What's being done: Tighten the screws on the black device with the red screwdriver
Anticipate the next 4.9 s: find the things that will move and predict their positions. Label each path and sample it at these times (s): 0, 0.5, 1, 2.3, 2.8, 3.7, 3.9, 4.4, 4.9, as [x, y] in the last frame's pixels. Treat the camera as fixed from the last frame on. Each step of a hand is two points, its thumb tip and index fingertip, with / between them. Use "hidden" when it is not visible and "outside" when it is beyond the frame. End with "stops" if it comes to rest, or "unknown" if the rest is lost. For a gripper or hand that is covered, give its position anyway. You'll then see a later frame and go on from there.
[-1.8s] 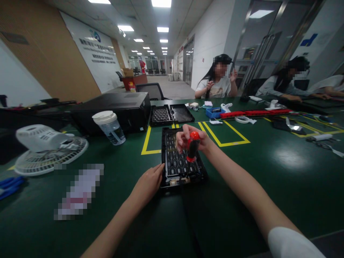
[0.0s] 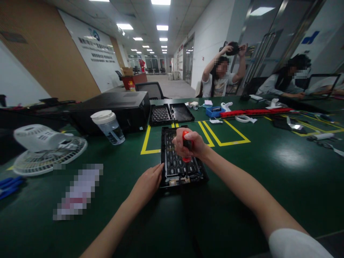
red and black screwdriver: [188, 150] [189, 150] [191, 150] [190, 149] [190, 147] [190, 149] [191, 150] [210, 137] [208, 139]
left hand: [161, 174]/[165, 164] [161, 174]/[166, 164] [161, 174]/[165, 164] [162, 174]/[165, 164] [162, 174]/[165, 164] [163, 173]/[166, 164] [165, 170]/[167, 163] [174, 166]/[173, 162] [172, 165]/[173, 166]
right hand: [186, 136]/[183, 145] [187, 134]/[185, 141] [189, 132]/[187, 138] [187, 131]/[185, 138] [188, 130]/[185, 134] [185, 127]/[182, 134] [188, 126]/[185, 132] [216, 110]/[213, 117] [216, 108]/[210, 118]

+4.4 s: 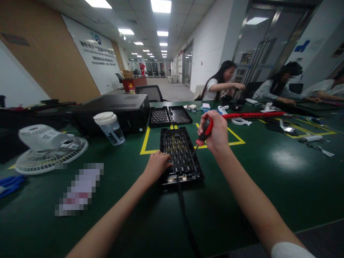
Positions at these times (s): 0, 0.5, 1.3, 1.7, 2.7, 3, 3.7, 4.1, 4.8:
red and black screwdriver: [203, 136] [202, 137] [203, 137] [204, 138] [202, 142] [202, 144] [204, 150] [201, 150] [192, 148]
left hand: [172, 164]/[171, 161] [170, 164]/[171, 164] [171, 170]/[171, 167] [172, 177]/[174, 174] [171, 176]/[172, 173] [171, 175]/[173, 172] [174, 180]/[177, 178] [173, 180]/[177, 176] [157, 168]/[161, 161]
right hand: [208, 112]/[206, 118] [208, 110]/[204, 119] [213, 109]/[209, 118] [220, 110]/[214, 121] [223, 115]/[216, 127] [226, 115]/[218, 129] [229, 120]/[220, 141] [226, 119]/[218, 140] [210, 120]/[205, 138]

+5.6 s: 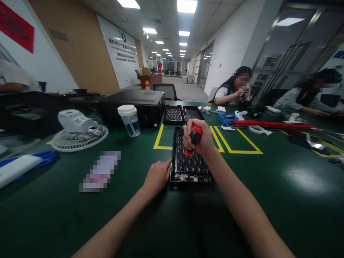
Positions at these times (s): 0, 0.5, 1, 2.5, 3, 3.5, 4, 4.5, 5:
red and black screwdriver: [191, 144] [188, 146] [187, 146] [185, 150] stops
right hand: [194, 121]/[192, 132] [189, 124]/[186, 135] [187, 125]/[184, 135] [187, 132]/[177, 137] [185, 131]/[178, 136] [182, 133]/[181, 136] [179, 136]/[186, 136] [177, 136]/[187, 137] [177, 132]/[191, 136]

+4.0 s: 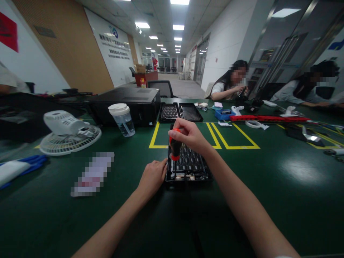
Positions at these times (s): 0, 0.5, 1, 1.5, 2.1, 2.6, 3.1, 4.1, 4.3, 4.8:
right hand: [169, 135]/[178, 135] [167, 135]/[179, 135] [167, 131]/[182, 135] [167, 134]/[177, 135] [167, 133]/[162, 132] [170, 132]/[173, 137] [179, 127]/[171, 135] [180, 128]/[173, 134] stops

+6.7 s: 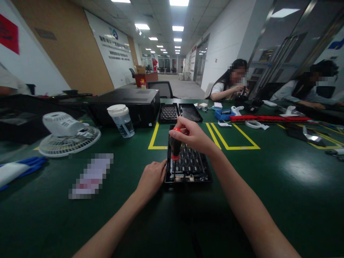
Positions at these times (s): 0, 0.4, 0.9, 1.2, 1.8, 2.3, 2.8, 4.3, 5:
right hand: [170, 134]/[180, 133] [169, 132]/[181, 133] [166, 130]/[181, 135] [166, 131]/[182, 135] [168, 133]/[175, 135] [170, 133]/[163, 135] [171, 130]/[174, 138] [178, 131]/[169, 136] [173, 136]/[170, 136]

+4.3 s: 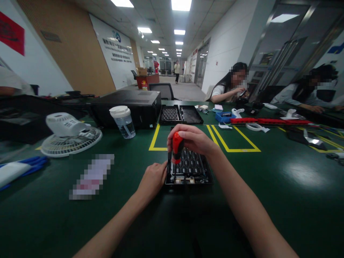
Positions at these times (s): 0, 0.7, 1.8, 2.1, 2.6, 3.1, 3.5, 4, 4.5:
right hand: [180, 133]/[171, 138] [175, 138]/[172, 138] [170, 137]/[181, 136] [169, 136]/[183, 136] [169, 135]/[181, 136] [168, 133]/[167, 134] [178, 131]/[172, 138] [180, 138]/[170, 144] [180, 138]/[170, 140]

